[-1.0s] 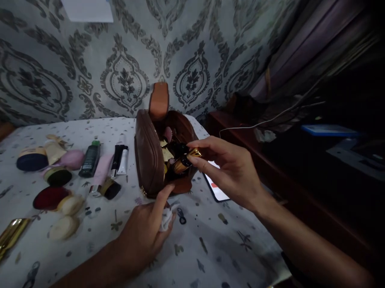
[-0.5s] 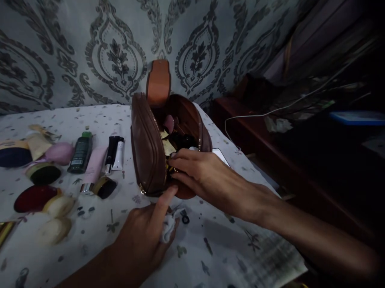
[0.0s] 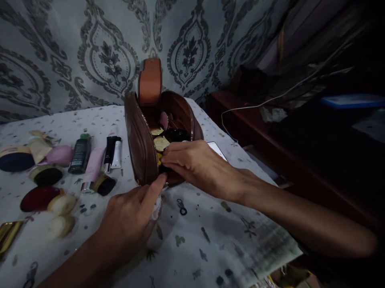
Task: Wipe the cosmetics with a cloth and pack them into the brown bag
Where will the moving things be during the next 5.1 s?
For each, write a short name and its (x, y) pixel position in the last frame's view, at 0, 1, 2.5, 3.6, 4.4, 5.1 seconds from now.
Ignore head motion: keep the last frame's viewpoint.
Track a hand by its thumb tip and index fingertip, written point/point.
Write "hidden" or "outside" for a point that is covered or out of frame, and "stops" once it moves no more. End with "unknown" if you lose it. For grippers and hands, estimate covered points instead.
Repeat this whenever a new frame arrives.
white cloth: (156, 209) (144, 223) (6, 261) (71, 245) (47, 242) (49, 239)
shiny gold cosmetic tube: (8, 236) (8, 236) (92, 224) (108, 212) (94, 219) (97, 215)
left hand: (155, 200)/(166, 176) (142, 213)/(157, 185) (24, 235)/(31, 241) (73, 234)/(87, 199) (17, 218)/(66, 193) (46, 212)/(71, 224)
right hand: (167, 164)/(169, 173) (164, 159)/(162, 161) (61, 284)/(73, 242) (75, 252)/(87, 232) (54, 287)/(72, 255) outside/(77, 252)

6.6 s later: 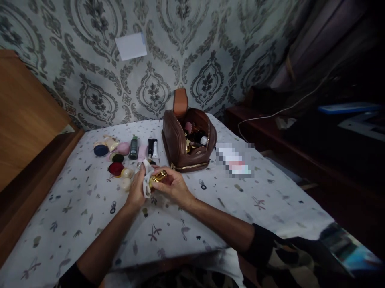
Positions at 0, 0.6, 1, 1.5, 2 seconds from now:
shiny gold cosmetic tube: (158, 178) (206, 126) (196, 133) (189, 142) (189, 142)
left hand: (147, 167)/(152, 167) (177, 149)/(185, 138) stops
right hand: (152, 184)/(153, 176) (206, 123)/(207, 121) (194, 133)/(194, 129) (189, 143)/(186, 141) (190, 143)/(189, 149)

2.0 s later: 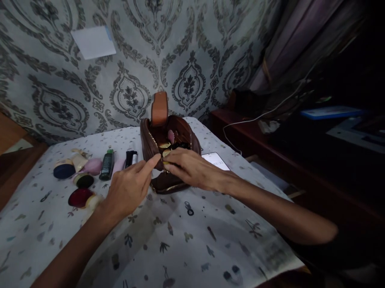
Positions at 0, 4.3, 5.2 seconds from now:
round dark green jar: (84, 181) (84, 181) (120, 204)
left hand: (149, 170)/(160, 155) (61, 185)/(67, 182) (112, 206)/(115, 196)
right hand: (166, 164)/(167, 170) (283, 52)/(226, 104) (133, 240)/(130, 197)

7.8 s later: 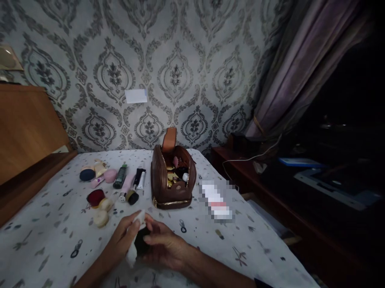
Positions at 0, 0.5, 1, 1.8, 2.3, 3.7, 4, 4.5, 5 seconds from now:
white cloth: (135, 238) (132, 233) (135, 235) (151, 186) (158, 165) (159, 164) (142, 170) (115, 179) (89, 189)
round dark green jar: (143, 241) (140, 239) (142, 237) (192, 197) (173, 160) hidden hidden hidden hidden
left hand: (140, 219)/(147, 222) (136, 209)/(138, 217) (141, 209)/(146, 215) (161, 174)/(171, 168) (159, 173)/(165, 168) (159, 171)/(166, 166) (157, 173)/(166, 166) (134, 176)/(136, 171) (94, 170)/(95, 170)
right hand: (143, 243)/(137, 220) (142, 243)/(140, 228) (144, 237)/(141, 226) (202, 196)/(184, 184) (172, 166)/(171, 158) unknown

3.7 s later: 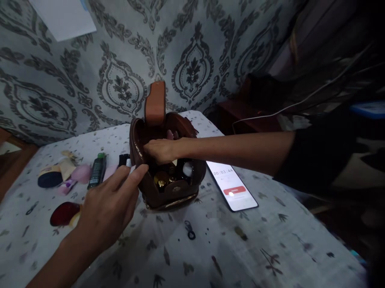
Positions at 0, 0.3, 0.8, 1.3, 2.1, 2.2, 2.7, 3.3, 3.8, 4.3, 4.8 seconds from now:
white cloth: (131, 168) (105, 183) (66, 204) (33, 222) (87, 196) (78, 198) outside outside outside outside (120, 261)
dark green bottle with green cap: (97, 171) (97, 171) (97, 171) (97, 171) (97, 169) (89, 169) (141, 242) outside (138, 268) (109, 282) (131, 280)
left hand: (134, 182)/(146, 166) (132, 185)/(147, 166) (90, 198)/(98, 182) (24, 196)/(37, 188) (94, 175)/(88, 173) (85, 173)/(80, 173) outside/(129, 258) (137, 279)/(147, 240) outside/(123, 250) outside/(69, 264) (123, 271)/(128, 244)

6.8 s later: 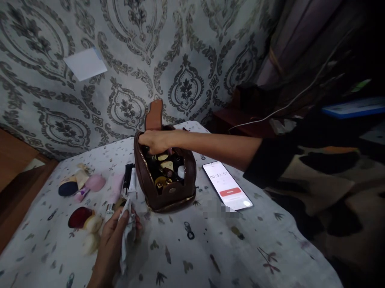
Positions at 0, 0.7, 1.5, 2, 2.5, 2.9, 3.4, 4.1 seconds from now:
white cloth: (127, 230) (128, 236) (127, 238) (126, 236) (96, 206) (125, 192) (110, 200) (112, 249)
black cosmetic tube: (128, 176) (128, 176) (128, 176) (128, 176) (128, 176) (132, 169) (120, 195) (119, 240)
left hand: (130, 208)/(134, 209) (132, 211)/(135, 213) (134, 210)/(136, 214) (132, 210)/(136, 215) (102, 189)/(107, 192) (130, 178)/(130, 170) (117, 191)/(114, 170) (92, 212)/(119, 202)
right hand: (149, 153)/(143, 148) (151, 157)/(148, 151) (168, 151)/(158, 150) (167, 157)/(166, 162) unknown

